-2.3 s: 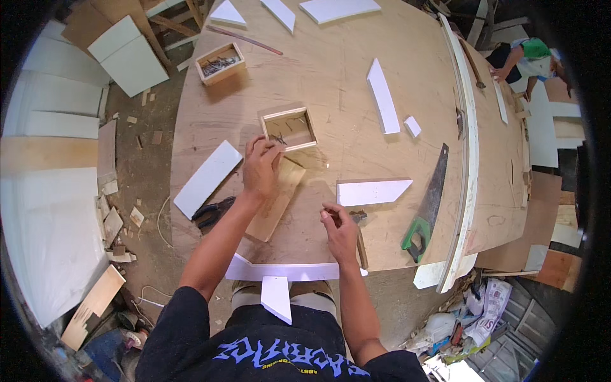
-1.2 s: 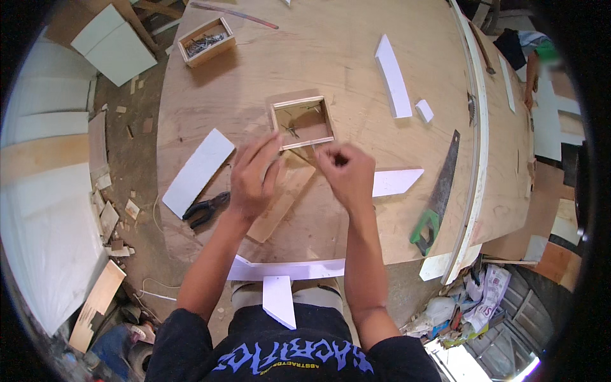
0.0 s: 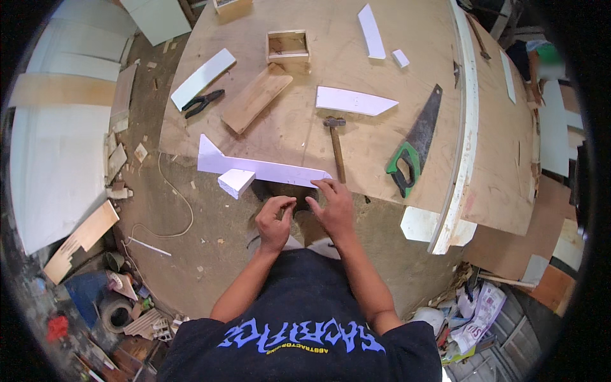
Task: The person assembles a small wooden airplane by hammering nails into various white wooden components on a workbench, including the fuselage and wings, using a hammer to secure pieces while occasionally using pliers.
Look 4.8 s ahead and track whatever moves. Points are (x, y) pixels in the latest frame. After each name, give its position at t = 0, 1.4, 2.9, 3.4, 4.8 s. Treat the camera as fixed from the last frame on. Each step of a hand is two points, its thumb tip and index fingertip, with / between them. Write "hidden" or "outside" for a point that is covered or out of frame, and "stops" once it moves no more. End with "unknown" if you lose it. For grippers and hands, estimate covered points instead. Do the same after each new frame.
wooden-handled hammer: (337, 146) (337, 146) (338, 137) (335, 182) (322, 176)
small metal nail: (294, 202) (302, 183) (299, 180) stops
left hand: (292, 205)/(292, 198) (299, 185)/(299, 182) (298, 181)/(290, 178) (298, 181)/(291, 178) (296, 179)/(296, 177)
right hand: (311, 200)/(316, 182) (305, 186)/(306, 164) (336, 149)/(346, 137) (328, 191)/(339, 180) (318, 187)/(325, 167)

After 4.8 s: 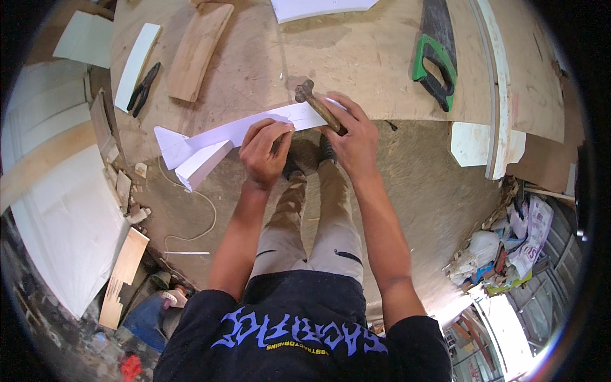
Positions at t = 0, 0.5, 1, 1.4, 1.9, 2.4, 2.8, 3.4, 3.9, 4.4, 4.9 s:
wooden-handled hammer: (323, 110) (324, 110) (334, 124) (327, 112) (325, 111) (325, 111) (322, 141) (321, 149) (313, 154) stops
left hand: (290, 128)/(287, 125) (292, 127)/(286, 121) (291, 128)/(285, 122) (281, 131)/(275, 124) (289, 129)/(284, 123) stops
right hand: (325, 129)/(324, 97) (322, 129)/(327, 99) (321, 138)/(333, 118) (318, 125)/(330, 107) (316, 124)/(326, 105) (316, 125)/(326, 103) (321, 157)/(326, 133) (320, 165)/(324, 138) stops

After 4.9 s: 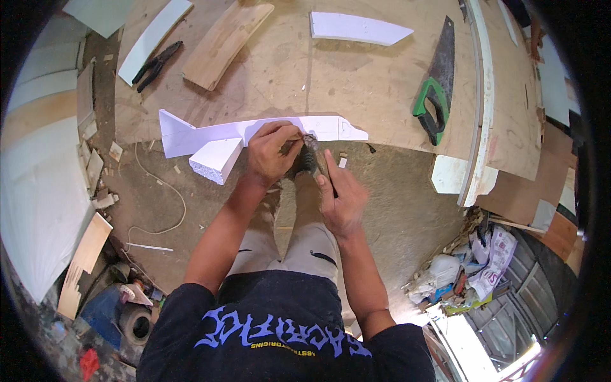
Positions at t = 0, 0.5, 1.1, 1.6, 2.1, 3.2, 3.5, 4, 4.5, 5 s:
white wooden airplane assembly: (245, 130) (245, 131) (245, 129) (245, 127) (244, 128) (236, 140) (229, 132) (235, 135) (242, 129) (238, 130)
wooden-handled hammer: (322, 165) (322, 167) (331, 160) (328, 162) (322, 163) (350, 196) (361, 171) (314, 38) outside outside
left hand: (300, 138)/(298, 131) (300, 139)/(298, 132) (296, 145)/(302, 120) (296, 145)/(303, 119) (296, 145)/(302, 119) (289, 151)/(300, 122) (284, 140)/(295, 114) (284, 145)/(288, 123) (286, 150)/(287, 126) (287, 150)/(287, 128)
right hand: (323, 178)/(329, 154) (319, 179)/(328, 155) (326, 173)/(336, 153) (322, 183)/(333, 160) (322, 178)/(335, 154) (342, 204)/(351, 187) (352, 184)/(361, 168) (304, 46)/(315, 47) outside outside

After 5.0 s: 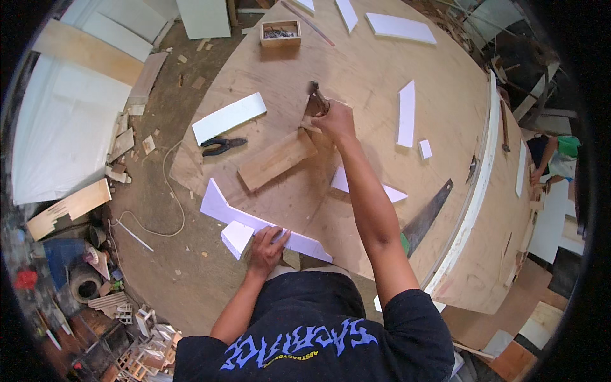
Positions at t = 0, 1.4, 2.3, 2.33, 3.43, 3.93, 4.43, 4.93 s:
white wooden airplane assembly: (258, 225) (246, 236) (280, 184) (282, 186) (365, 196) (366, 189) stops
wooden-handled hammer: (321, 101) (327, 277) (368, 232) (369, 231) (389, 236) (307, 205) (280, 200) (266, 179)
small metal nail: hidden hidden (348, 229) (349, 228) hidden (277, 202) (249, 200) (227, 126)
left hand: (282, 246)/(288, 233) (273, 260)/(286, 246) (300, 207)/(307, 194) (303, 209)/(311, 196) (355, 227)/(369, 217) (269, 204)/(275, 198) (250, 195)/(252, 196) (227, 126)/(225, 123)
right hand: (315, 119)/(323, 112) (311, 272)/(315, 276) (349, 235)/(354, 238) (350, 234)/(354, 238) (369, 236)/(374, 242) (281, 205)/(289, 207) (252, 203)/(266, 204) (246, 182)/(252, 186)

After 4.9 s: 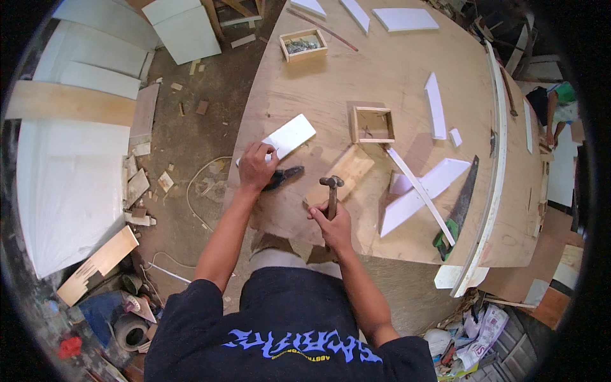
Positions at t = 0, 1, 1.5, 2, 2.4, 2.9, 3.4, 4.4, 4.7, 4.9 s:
wooden-handled hammer: (332, 202) (306, 152) (295, 134) (294, 131) (294, 155) stops
right hand: (313, 209)/(319, 210) (291, 157)/(299, 156) (283, 143)/(292, 141) (284, 141)/(294, 136) (292, 164)/(294, 142) stops

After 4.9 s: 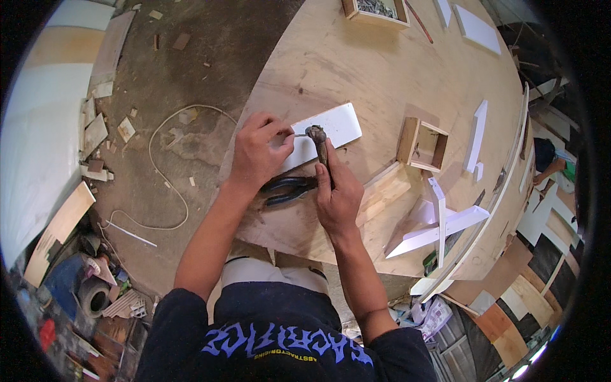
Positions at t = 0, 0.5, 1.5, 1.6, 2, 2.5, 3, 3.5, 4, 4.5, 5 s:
white wooden airplane assembly: (442, 221) (442, 221) (442, 221) (442, 221) (442, 221) (442, 221) (427, 216) (413, 278) (358, 289) (361, 265) (366, 260)
wooden-handled hammer: (323, 155) (321, 156) (355, 220) (362, 236) (384, 271) (413, 277) (434, 257) (435, 273) (413, 274) (395, 275) (401, 270)
small metal nail: (300, 135) (298, 134) (299, 178) (314, 216) (368, 275) hidden hidden hidden hidden hidden hidden
left hand: (290, 137)/(288, 129) (290, 138)/(289, 129) (301, 176)/(300, 169) (314, 216)/(314, 209) (364, 280)/(371, 273) (413, 257)/(418, 249) (420, 162)/(409, 142) (373, 277)/(362, 253) (298, 292)/(278, 275) (315, 252)/(306, 235) (311, 242)/(287, 227)
right hand: (319, 167)/(330, 138) (315, 167)/(325, 138) (340, 225)/(350, 210) (342, 240)/(351, 229) (370, 275)/(374, 268) (406, 281)/(406, 275) (434, 252)/(432, 251) (435, 269)/(433, 265) (411, 270)/(411, 266) (397, 268)/(396, 267) (400, 265)/(398, 264)

